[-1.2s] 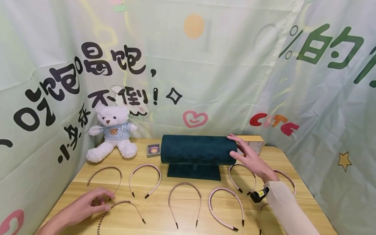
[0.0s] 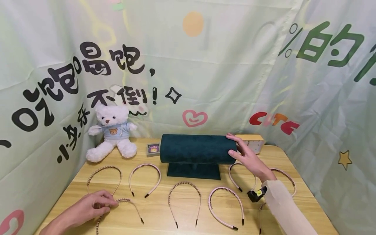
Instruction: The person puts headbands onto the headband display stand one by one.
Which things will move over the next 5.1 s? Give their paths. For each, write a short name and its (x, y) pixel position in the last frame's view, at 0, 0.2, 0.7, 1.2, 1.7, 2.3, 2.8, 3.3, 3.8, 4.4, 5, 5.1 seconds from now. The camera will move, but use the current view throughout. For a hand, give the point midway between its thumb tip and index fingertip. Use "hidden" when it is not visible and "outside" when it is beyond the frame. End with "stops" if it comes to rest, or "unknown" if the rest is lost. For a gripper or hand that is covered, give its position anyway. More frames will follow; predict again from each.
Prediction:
pink and black braided headband: (119, 215) (121, 214) (120, 213) (120, 213) (119, 212) (115, 199) (119, 181) (125, 165) (136, 156) (150, 149) (159, 148) (160, 148)
left hand: (116, 209) (116, 207) (115, 205) (113, 203) (110, 202) (108, 189) (113, 170) (124, 157) (139, 147) (154, 138) (162, 135) (163, 136)

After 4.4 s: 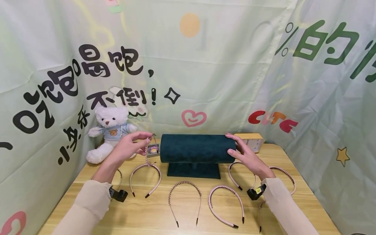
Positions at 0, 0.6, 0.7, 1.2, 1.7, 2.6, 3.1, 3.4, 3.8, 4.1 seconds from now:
pink and black braided headband: (149, 149) (158, 148) (159, 148) (161, 148) (162, 148) (164, 148) (172, 149) (177, 149) (182, 149) (184, 148)
left hand: (153, 139) (161, 135) (163, 136) (165, 135) (168, 135) (168, 142) (177, 142) (181, 142) (186, 141) (188, 140)

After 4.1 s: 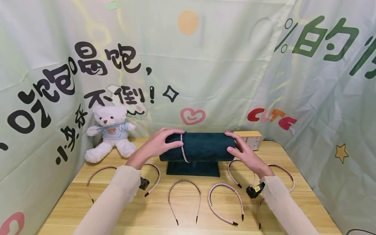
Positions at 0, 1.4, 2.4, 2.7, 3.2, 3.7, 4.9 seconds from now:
pink and black braided headband: (183, 147) (194, 148) stops
left hand: (187, 139) (199, 139) (158, 135) (141, 142) (119, 155) (106, 167) (102, 175)

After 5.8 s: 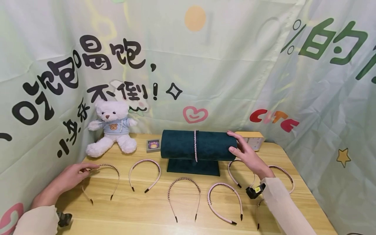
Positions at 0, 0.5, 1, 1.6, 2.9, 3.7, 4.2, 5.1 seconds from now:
pink and black braided headband: (100, 183) (100, 184) (100, 184) (100, 183) (100, 175) (99, 168) (107, 159) (132, 147)
left hand: (97, 170) (96, 171) (94, 173) (93, 173) (90, 167) (93, 159) (101, 148) (130, 137)

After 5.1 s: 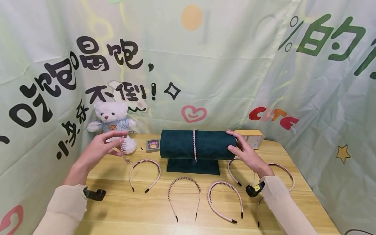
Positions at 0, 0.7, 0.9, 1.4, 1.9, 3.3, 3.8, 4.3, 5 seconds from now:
pink and black braided headband: (129, 148) (150, 145) (153, 144) (160, 144) (162, 144) (170, 145) (177, 145) (183, 145) (186, 145)
left hand: (128, 137) (150, 134) (154, 133) (163, 133) (165, 132) (173, 136) (181, 136) (187, 137) (191, 137)

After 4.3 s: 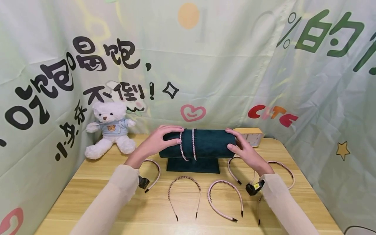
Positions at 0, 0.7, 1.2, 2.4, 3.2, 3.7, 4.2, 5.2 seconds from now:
pale pink headband with dark trim: (149, 175) (149, 175) (149, 175) (149, 175) (149, 175) (144, 175) (141, 177) (132, 182)
left hand: (185, 136) (189, 137) (190, 136) (149, 144) (145, 165) (144, 165) (140, 166) (131, 170)

